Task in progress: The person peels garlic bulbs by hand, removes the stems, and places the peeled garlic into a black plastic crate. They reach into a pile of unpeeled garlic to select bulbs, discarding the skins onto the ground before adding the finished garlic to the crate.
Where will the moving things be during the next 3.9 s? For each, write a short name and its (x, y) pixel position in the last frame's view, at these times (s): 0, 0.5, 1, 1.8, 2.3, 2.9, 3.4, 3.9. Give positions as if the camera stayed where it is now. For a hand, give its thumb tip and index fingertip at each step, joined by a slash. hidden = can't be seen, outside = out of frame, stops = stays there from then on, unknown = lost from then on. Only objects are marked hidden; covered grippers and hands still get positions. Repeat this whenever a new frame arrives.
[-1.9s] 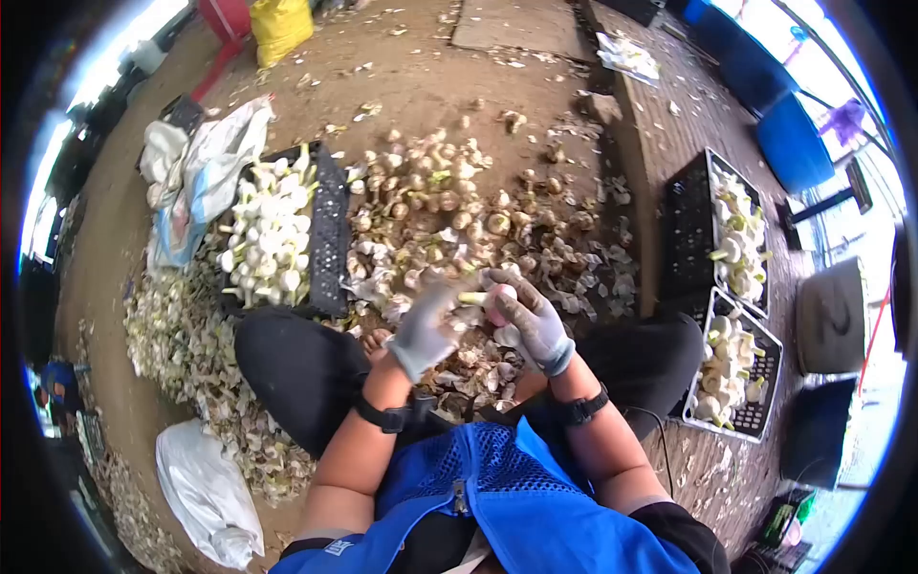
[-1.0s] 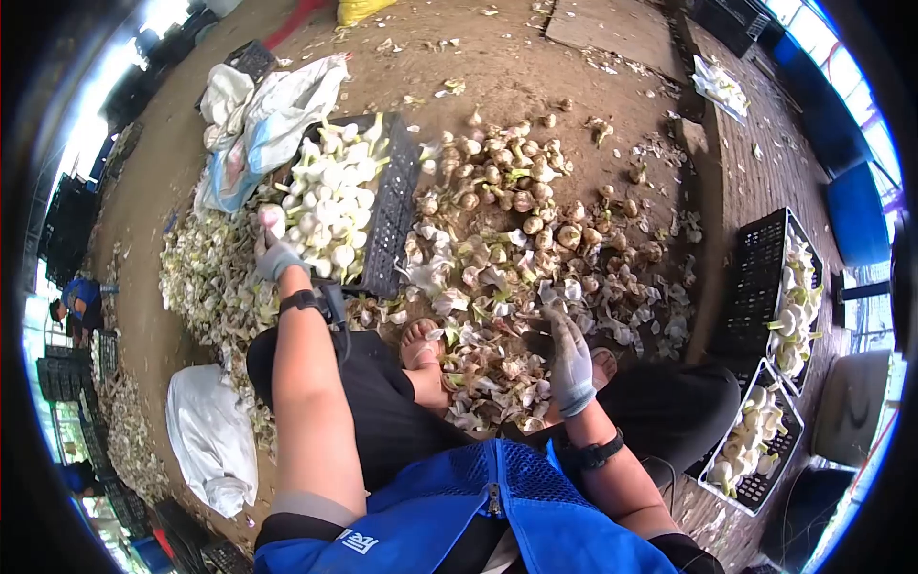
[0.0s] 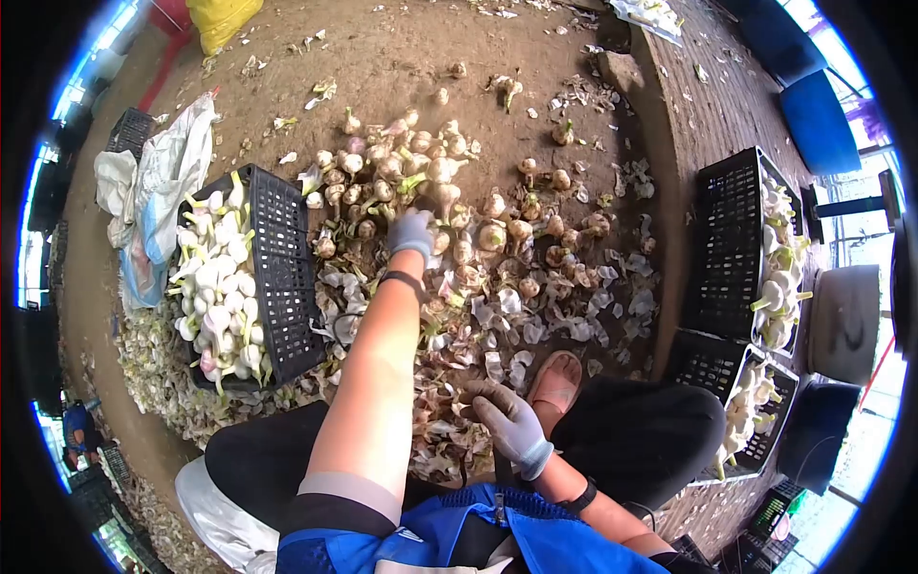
pinkish garlic bulb with green stem: (415, 210) (500, 384) (493, 454) (515, 466) (483, 460) (496, 467) (493, 446) (461, 446)
left hand: (431, 233)/(430, 218) (470, 376)/(478, 358) (463, 440)/(464, 407) (393, 419)/(393, 387) (453, 432)/(463, 407) (465, 474)/(498, 478) (426, 428)/(424, 398) (420, 459)/(433, 447)
right hand: (477, 402)/(466, 387) (516, 403)/(503, 371) (493, 458)/(508, 473) (548, 457)/(495, 419) (483, 473)/(499, 477) (541, 449)/(509, 401) (518, 447)/(496, 403) (552, 401)/(539, 376)

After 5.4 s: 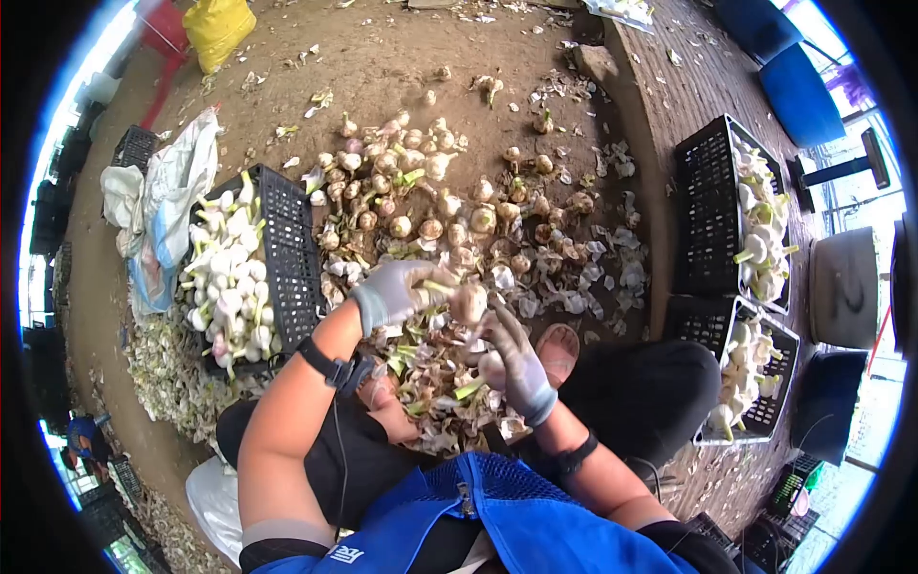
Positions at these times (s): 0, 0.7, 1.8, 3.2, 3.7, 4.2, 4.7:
pinkish garlic bulb with green stem: (493, 369) hidden (482, 521) hidden hidden hidden hidden
white garlic bulb with green stem: (468, 301) (476, 405) (469, 494) (428, 386) (750, 405) (764, 263) hidden
left hand: (447, 298)/(451, 286) (441, 391)/(413, 337) (413, 361)/(422, 342) (382, 394)/(409, 378) (456, 372)/(458, 348) (467, 356)/(466, 332) (495, 361)/(497, 328)
right hand: (490, 347)/(492, 317) (473, 415)/(496, 406) (490, 495)/(455, 498) (479, 379)/(511, 322) (797, 389)/(778, 369) (768, 271)/(768, 254) (559, 238)/(576, 234)

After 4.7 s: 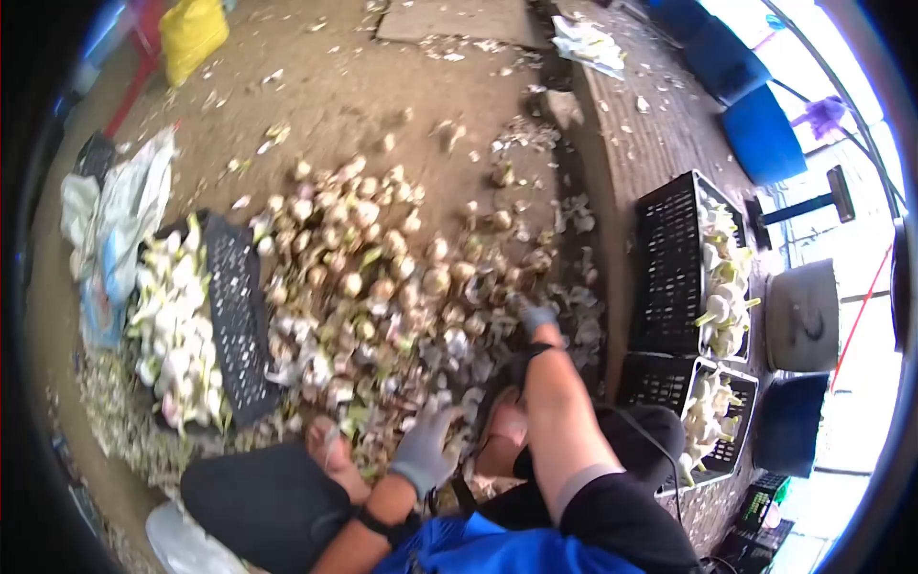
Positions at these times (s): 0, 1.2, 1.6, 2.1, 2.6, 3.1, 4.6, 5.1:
small garlic bulb with stem: hidden hidden (404, 453) (441, 504) (440, 490) (432, 500) (413, 490) (408, 479)
left hand: (452, 439)/(454, 406) (406, 413)/(381, 377) (377, 444)/(377, 431) (415, 480)/(407, 453) (414, 466)/(412, 443) (405, 487)/(413, 469) (381, 464)/(375, 440) (374, 465)/(348, 422)
right hand: (514, 297)/(531, 291) (407, 310)/(429, 263) (403, 475)/(407, 420) (432, 521)/(444, 486) (424, 521)/(436, 484) (422, 521)/(435, 478) (417, 504)/(417, 511) (412, 489)/(409, 502)

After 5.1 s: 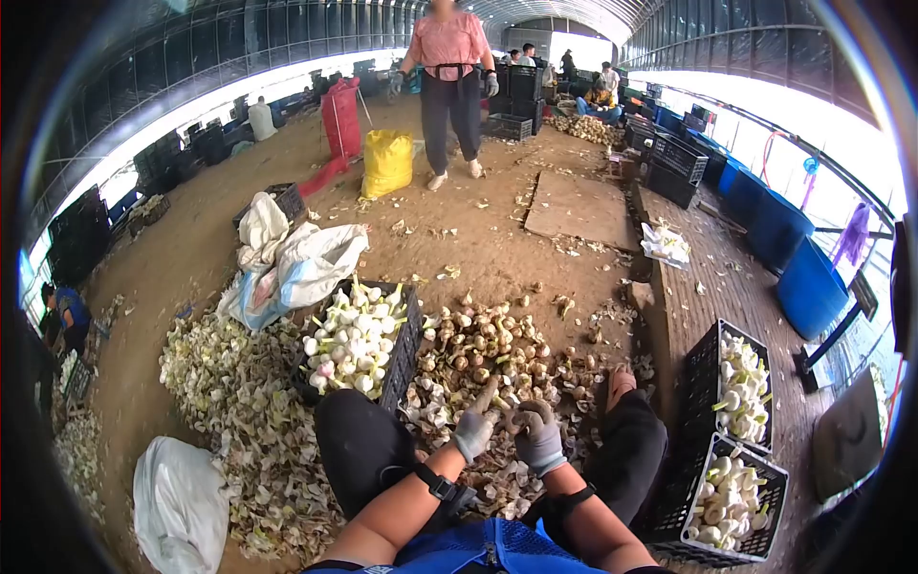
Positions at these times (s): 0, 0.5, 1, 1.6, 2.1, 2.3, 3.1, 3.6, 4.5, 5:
small garlic bulb with stem: (516, 420) (523, 432) (524, 437) (519, 411) (579, 417) (620, 401) (608, 393) (565, 428) (551, 443) (542, 453)
white garlic bulb with stem: hidden hidden hidden hidden hidden hidden (535, 388) (532, 402) (525, 413) (530, 429)
left hand: (498, 413)/(496, 383) (504, 435)/(518, 429) (486, 449)/(488, 424) (497, 412)/(500, 407) (493, 436)/(500, 415) (460, 417)/(455, 403) (531, 404)/(534, 394) (520, 403)/(523, 399) (508, 406)/(509, 382) (500, 423)/(519, 418)
right hand: (517, 426)/(519, 418) (537, 412)/(517, 406) (540, 428)/(521, 402) (567, 408)/(565, 393) (569, 414)/(568, 406) (635, 380)/(627, 374) (614, 380)/(614, 369) (564, 405)/(566, 390) (521, 426)/(533, 400) (539, 420)/(521, 432)

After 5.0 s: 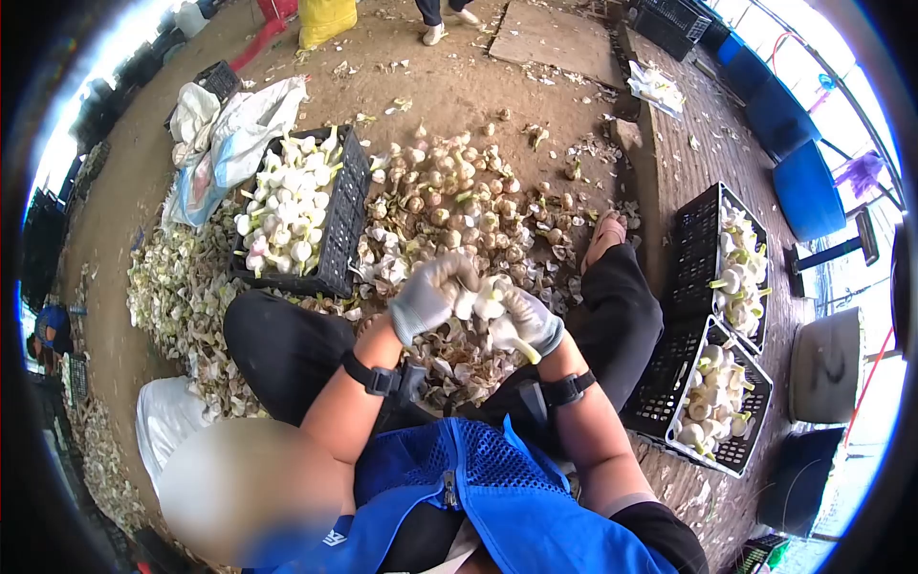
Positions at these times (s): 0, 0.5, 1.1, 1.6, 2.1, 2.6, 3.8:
small garlic bulb with stem: (505, 333) (488, 314) (528, 292) (514, 301) (499, 312) (519, 314) hidden
white garlic bulb with stem: (489, 298) (486, 270) (463, 264) (467, 266) (471, 277) (526, 277) hidden
left hand: (450, 290)/(472, 284) (465, 301)/(470, 266) (442, 270)/(444, 262) (445, 272)/(454, 265) (452, 277)/(466, 276) (499, 293)/(504, 274) (459, 333)/(469, 323)
right hand: (500, 288)/(478, 302) (486, 284)/(475, 265) (531, 260)/(531, 260) (482, 282)/(494, 268) (491, 278)/(495, 260) (506, 285)/(514, 259) (470, 202)/(476, 197)

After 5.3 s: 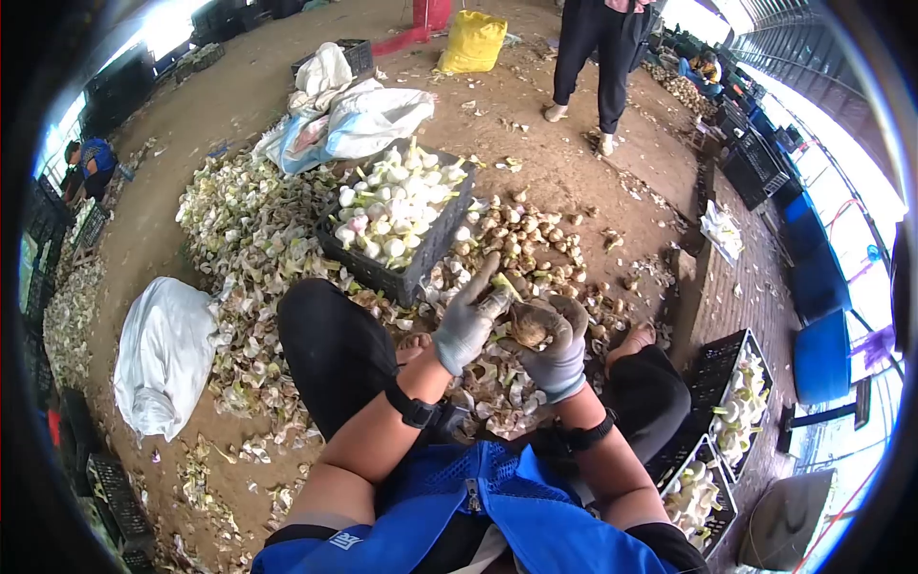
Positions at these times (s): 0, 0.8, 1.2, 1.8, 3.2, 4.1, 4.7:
large garlic bulb with thick stem: (532, 324) (551, 333) (550, 346) (542, 325) (551, 325) (552, 337) (537, 311)
left hand: (503, 293)/(498, 262) (517, 333)/(526, 310) (517, 336)/(527, 325) (537, 357)/(545, 320) (512, 321)/(521, 301) (502, 340)/(506, 311) (508, 307)/(511, 296)
right hand: (505, 344)/(538, 306) (582, 316)/(547, 317) (571, 318)/(547, 308) (566, 323)/(565, 304) (546, 346)/(569, 316) (580, 331)/(571, 314) (582, 333)/(581, 313)

